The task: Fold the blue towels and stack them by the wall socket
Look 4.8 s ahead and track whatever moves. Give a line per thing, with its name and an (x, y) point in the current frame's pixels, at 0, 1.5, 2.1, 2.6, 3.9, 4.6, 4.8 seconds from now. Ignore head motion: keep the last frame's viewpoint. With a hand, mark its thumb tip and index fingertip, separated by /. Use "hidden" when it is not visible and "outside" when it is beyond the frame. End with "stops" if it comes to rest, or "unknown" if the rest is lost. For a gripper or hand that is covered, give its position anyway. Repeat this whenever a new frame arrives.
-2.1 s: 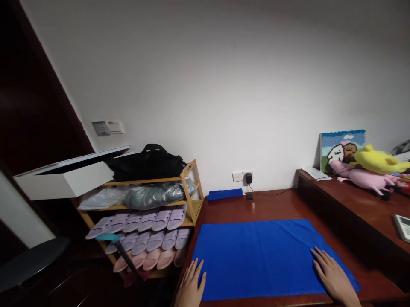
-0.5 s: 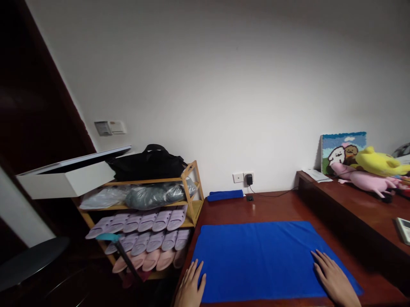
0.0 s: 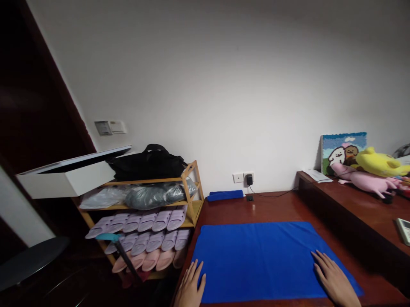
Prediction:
left hand: (203, 275)/(203, 261) (203, 275)/(203, 261) (203, 275)/(203, 261) (203, 275)/(203, 262) (210, 236)/(210, 227) stops
right hand: (314, 266)/(311, 253) (314, 266)/(312, 253) (314, 266)/(312, 253) (314, 267)/(312, 254) (255, 232)/(254, 223) (287, 224)/(288, 217) (249, 231)/(250, 221)

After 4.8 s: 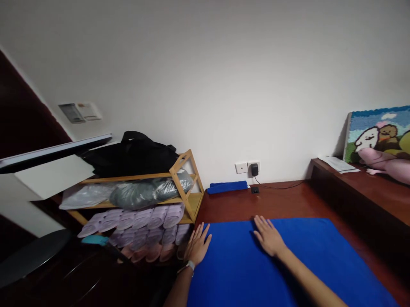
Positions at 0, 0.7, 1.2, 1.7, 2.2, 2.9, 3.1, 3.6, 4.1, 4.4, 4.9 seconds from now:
right hand: (255, 231)/(255, 217) (319, 229)/(318, 217) (280, 222)/(280, 212) (252, 234)/(253, 222) (315, 228)/(314, 217) (238, 236)/(240, 222) (243, 238)/(244, 225) (324, 228)/(323, 218) (266, 228)/(267, 217) (236, 238)/(238, 224) (325, 229)/(326, 219)

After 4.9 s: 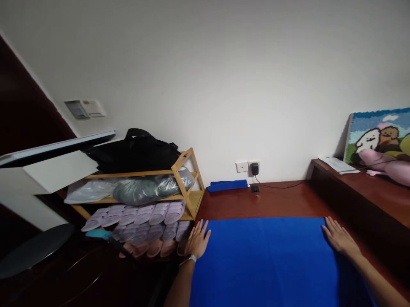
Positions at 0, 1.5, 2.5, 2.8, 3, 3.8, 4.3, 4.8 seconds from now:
left hand: (209, 230)/(207, 220) (210, 271)/(211, 252) (214, 248)/(213, 234) (214, 239)/(211, 226) stops
right hand: (324, 229)/(325, 219) (344, 271)/(338, 255) (268, 248)/(269, 232) (236, 240)/(239, 226) (266, 233)/(267, 221) (298, 230)/(300, 219) (253, 235)/(254, 223) (324, 231)/(322, 221)

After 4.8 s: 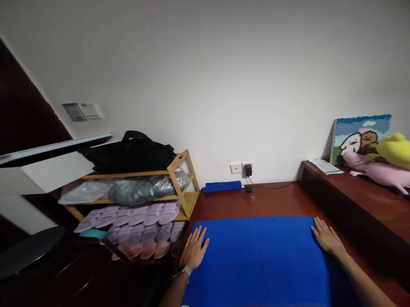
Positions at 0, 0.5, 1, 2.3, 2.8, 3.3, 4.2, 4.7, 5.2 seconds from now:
blue towel: (264, 259) (264, 259) (264, 259) (264, 259) (264, 259) (262, 256) (224, 267) stops
right hand: (312, 228)/(311, 220) (240, 238)/(240, 225) (291, 229)/(291, 218) (319, 224)/(313, 217) (319, 224)/(312, 218) (319, 219)/(315, 221) (198, 222)/(196, 222) unknown

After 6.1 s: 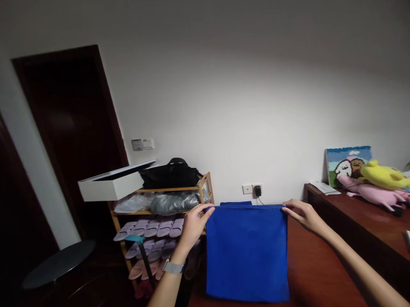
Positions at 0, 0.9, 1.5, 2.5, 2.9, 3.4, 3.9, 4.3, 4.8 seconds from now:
blue towel: (247, 252) (254, 256) (267, 259) (273, 274) (265, 269) (266, 273) stops
left hand: (214, 207)/(214, 206) (222, 212)/(221, 212) (227, 221)/(226, 220) (255, 250)/(256, 242) (248, 265)/(243, 256) (259, 269)/(255, 253) (262, 254)/(260, 245) (272, 245)/(270, 236) (245, 242)/(242, 233)
right hand: (284, 209)/(282, 209) (301, 227)/(299, 227) (320, 232)/(318, 232) (276, 276)/(281, 264) (274, 252)/(271, 241) (284, 255)/(284, 246) (281, 244)/(283, 236) stops

